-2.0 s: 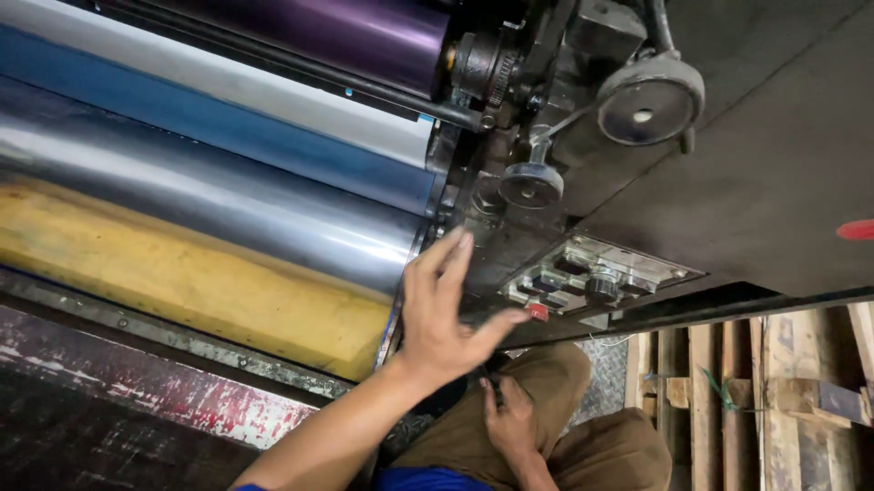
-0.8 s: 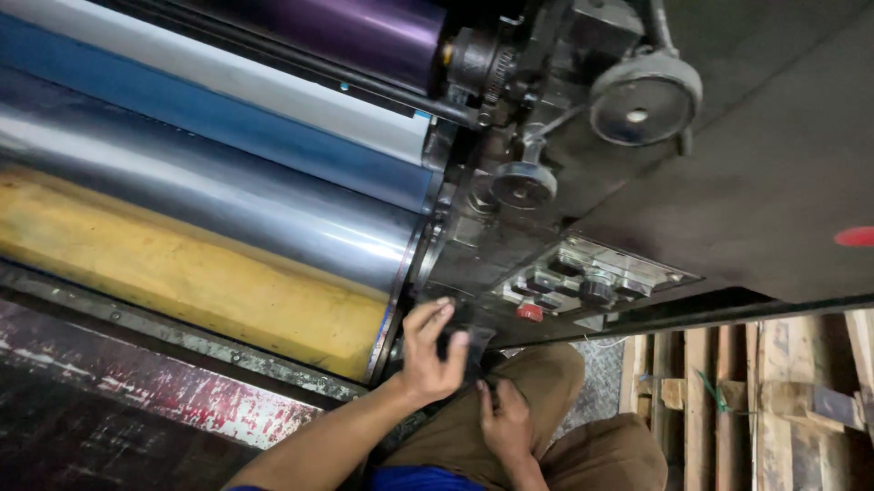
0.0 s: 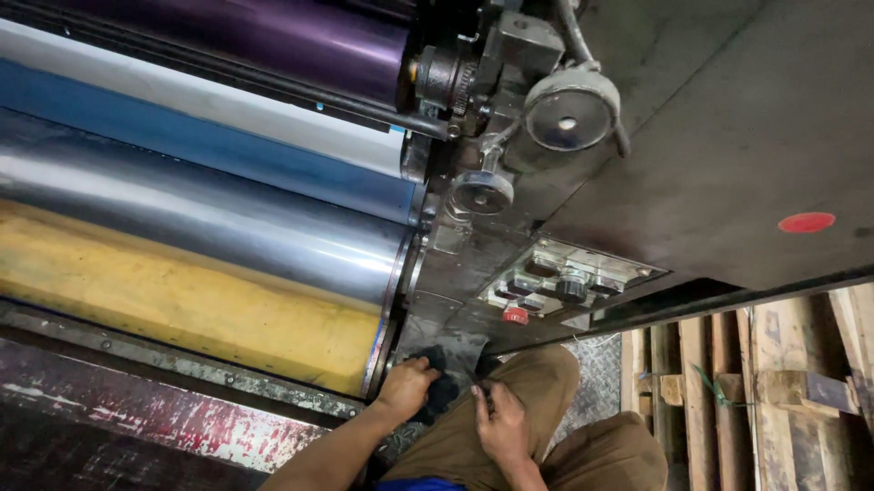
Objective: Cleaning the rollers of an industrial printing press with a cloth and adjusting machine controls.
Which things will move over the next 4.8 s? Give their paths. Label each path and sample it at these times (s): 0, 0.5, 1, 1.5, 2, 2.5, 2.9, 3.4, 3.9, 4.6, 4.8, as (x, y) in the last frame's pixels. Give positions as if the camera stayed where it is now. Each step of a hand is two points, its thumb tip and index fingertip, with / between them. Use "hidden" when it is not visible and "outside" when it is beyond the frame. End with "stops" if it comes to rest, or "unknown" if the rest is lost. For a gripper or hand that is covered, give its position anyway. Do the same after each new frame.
dark cleaning cloth: (436, 382) (416, 379) stops
left hand: (425, 386)/(437, 375) (437, 379)/(436, 358) (525, 300)/(479, 283) (500, 275)/(494, 275) (533, 269)/(513, 265) (533, 276)/(510, 270) (527, 278)/(502, 268) (524, 285)/(496, 275) (527, 289)/(497, 278) (520, 283)/(499, 282) (519, 279)/(500, 280)
right hand: (476, 389)/(483, 386) (474, 392)/(482, 391) (475, 390)/(483, 387) (474, 388)/(485, 392) (475, 389)/(485, 390) (474, 390)/(483, 393) (477, 394)/(485, 392) (483, 393)/(489, 384) (484, 394)/(490, 378) (487, 401)/(494, 385) (485, 404)/(492, 381)

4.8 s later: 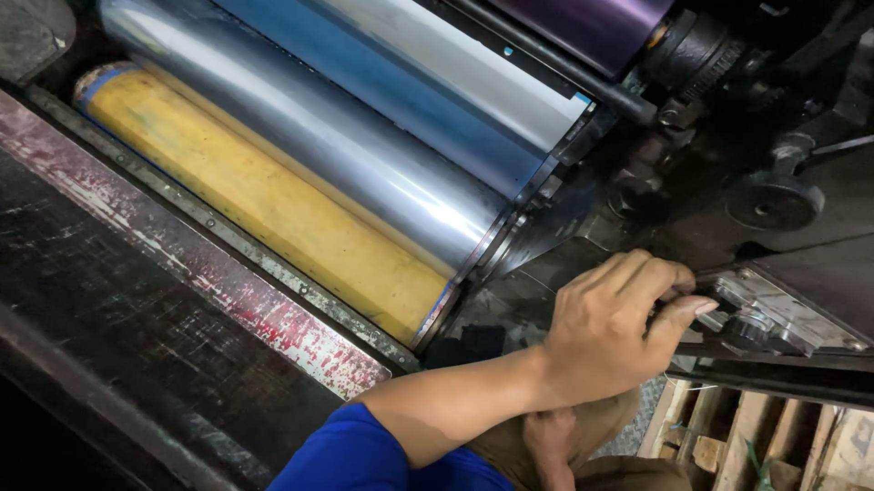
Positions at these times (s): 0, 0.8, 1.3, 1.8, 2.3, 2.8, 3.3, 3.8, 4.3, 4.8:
left hand: (709, 301)/(674, 294) (706, 299)/(677, 296) (706, 306)/(679, 295) (708, 303)/(678, 295) (710, 308)/(682, 299) (666, 298)/(653, 279) (319, 168)/(298, 158) (664, 344)/(640, 299) (741, 328)/(707, 299) (673, 307)/(662, 282)
right hand: (528, 396)/(542, 377) (531, 397)/(544, 382) (532, 397)/(543, 386) (531, 396)/(547, 380) (534, 396)/(545, 381) (543, 390)/(554, 384) (532, 376)/(544, 375) (532, 382)/(551, 359) (525, 388)/(544, 358) (536, 395)/(540, 371)

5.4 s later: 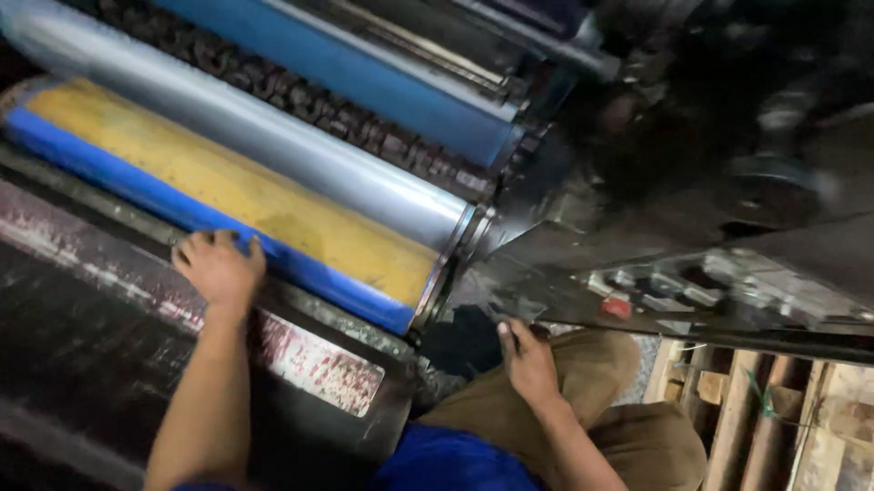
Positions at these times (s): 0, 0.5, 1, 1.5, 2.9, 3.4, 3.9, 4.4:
dark cleaning cloth: (462, 341) (462, 341) (462, 341) (462, 341) (462, 341) (462, 341) (455, 364) (453, 368)
thin metal scraper blade: (503, 322) (457, 302) (493, 314) (381, 207) (505, 324) (528, 333) (549, 322) (549, 319)
left hand: (254, 239)/(228, 234) (333, 263)/(342, 259) (498, 297)/(500, 297) (378, 213)/(377, 204) (503, 320)/(500, 314) (496, 340)/(502, 323) (493, 349)/(509, 340) (497, 336)/(506, 310)
right hand: (504, 328)/(506, 323) (469, 307)/(465, 313) (507, 322)/(496, 321) (509, 345)/(522, 339) (512, 338)/(516, 331) (531, 333)/(536, 334) (546, 322)/(549, 325) (549, 323)/(552, 326)

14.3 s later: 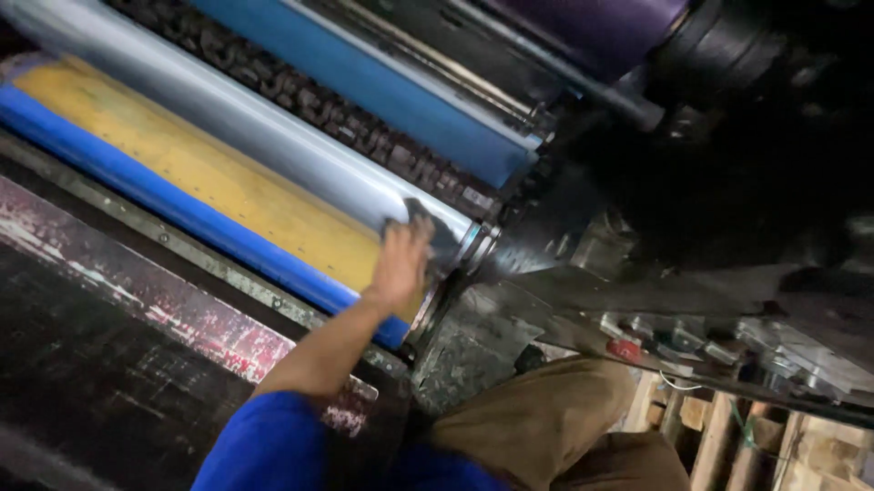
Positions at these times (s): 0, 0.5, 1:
dark cleaning cloth: (426, 235) (471, 354) (468, 381)
left hand: (424, 254)/(425, 226) (466, 363)/(462, 351) (478, 382)/(488, 368)

